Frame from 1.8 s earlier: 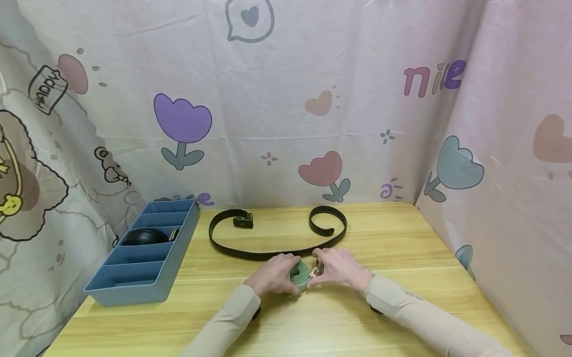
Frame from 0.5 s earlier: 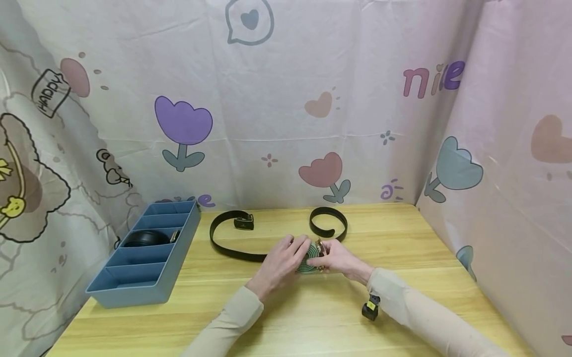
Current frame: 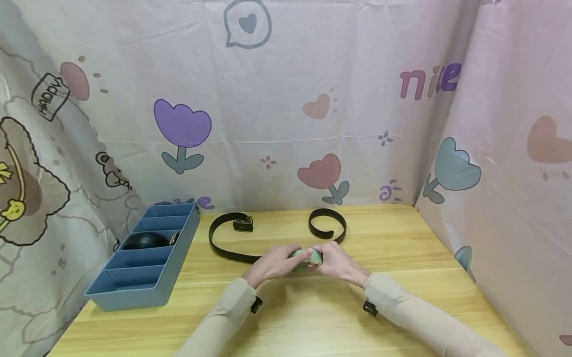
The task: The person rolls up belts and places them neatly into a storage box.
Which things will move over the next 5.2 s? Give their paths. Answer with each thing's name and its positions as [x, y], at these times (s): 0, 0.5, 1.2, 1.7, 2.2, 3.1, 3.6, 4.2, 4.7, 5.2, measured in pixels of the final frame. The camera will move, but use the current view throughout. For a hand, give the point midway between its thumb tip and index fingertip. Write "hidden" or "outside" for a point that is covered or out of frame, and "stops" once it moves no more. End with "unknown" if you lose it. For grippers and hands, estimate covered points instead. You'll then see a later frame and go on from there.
mint green belt: [308, 256] [300, 255] [260, 249] [211, 245] [170, 246] [144, 250] [152, 253] [155, 256] [149, 257] [147, 253]
left hand: [300, 260] [294, 260] [253, 252] [205, 247] [162, 244] [126, 244] [137, 247] [141, 249] [132, 249] [145, 240]
right hand: [301, 266] [293, 261] [287, 256] [253, 268] [221, 288] [158, 299] [152, 302] stops

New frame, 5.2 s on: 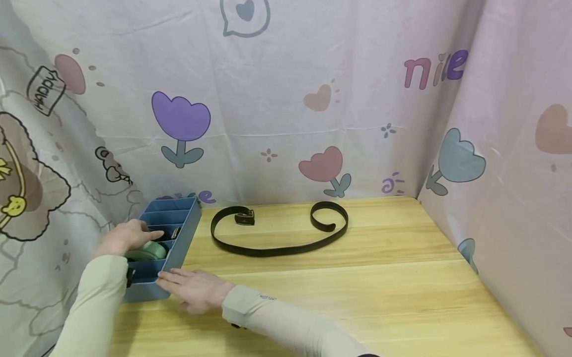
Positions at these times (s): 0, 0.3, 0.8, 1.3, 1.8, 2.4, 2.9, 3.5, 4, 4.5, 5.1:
long black belt: [273, 252] [273, 252] [266, 248] [285, 249] [285, 264] [296, 266] [292, 266] [291, 261] [289, 262] [269, 266] [257, 228]
left hand: [147, 236] [171, 238] [230, 250] [268, 256] [266, 269] [283, 257] [284, 268] [282, 266] [277, 272] [262, 275] [244, 248]
right hand: [157, 300] [181, 288] [263, 247] [314, 229] [325, 232] [299, 239] [280, 234] [247, 222] [263, 225] [298, 225] [358, 224]

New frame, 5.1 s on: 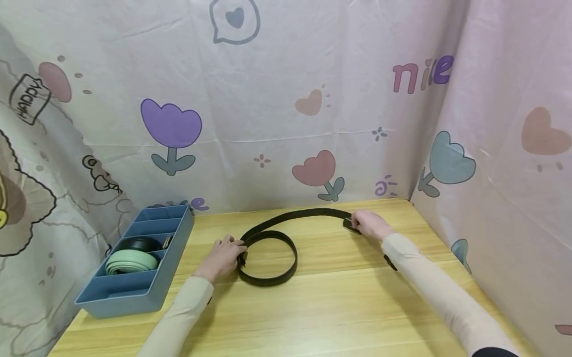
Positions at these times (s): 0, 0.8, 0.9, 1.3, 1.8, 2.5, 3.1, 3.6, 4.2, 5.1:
long black belt: [250, 235] [269, 231] [271, 229] [273, 227] [255, 233] [248, 232] [234, 230] [234, 228] [235, 226] [239, 225]
left hand: [238, 255] [256, 254] [261, 253] [280, 260] [279, 292] [283, 292] [287, 289] [283, 288] [290, 285] [293, 284]
right hand: [353, 228] [370, 225] [356, 225] [293, 248] [296, 242] [300, 258] [290, 283] [298, 276] [289, 284] [299, 279]

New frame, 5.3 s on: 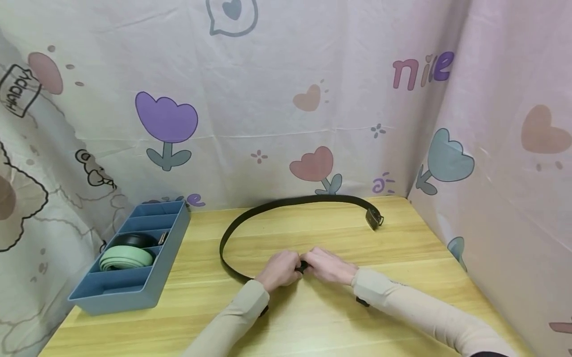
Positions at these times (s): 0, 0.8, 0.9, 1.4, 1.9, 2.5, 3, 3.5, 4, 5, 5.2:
long black belt: [237, 222] [238, 222] [238, 221] [239, 220] [239, 220] [240, 220] [241, 220] [242, 219] [243, 217] stops

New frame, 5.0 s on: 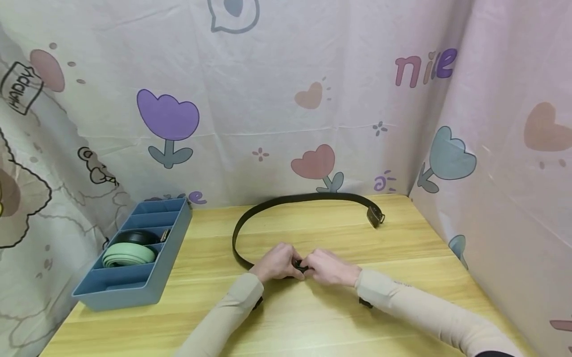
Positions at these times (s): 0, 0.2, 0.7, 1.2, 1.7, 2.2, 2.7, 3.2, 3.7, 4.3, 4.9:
long black belt: [248, 214] [249, 214] [251, 215] [253, 216] [254, 215] [254, 211] [256, 211] [257, 211] [260, 212] stops

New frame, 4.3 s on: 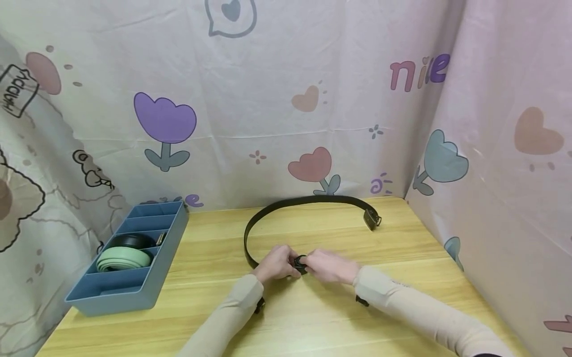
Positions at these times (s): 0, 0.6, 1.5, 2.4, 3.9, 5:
long black belt: [259, 215] [262, 215] [264, 214] [268, 212] [274, 213] [280, 213]

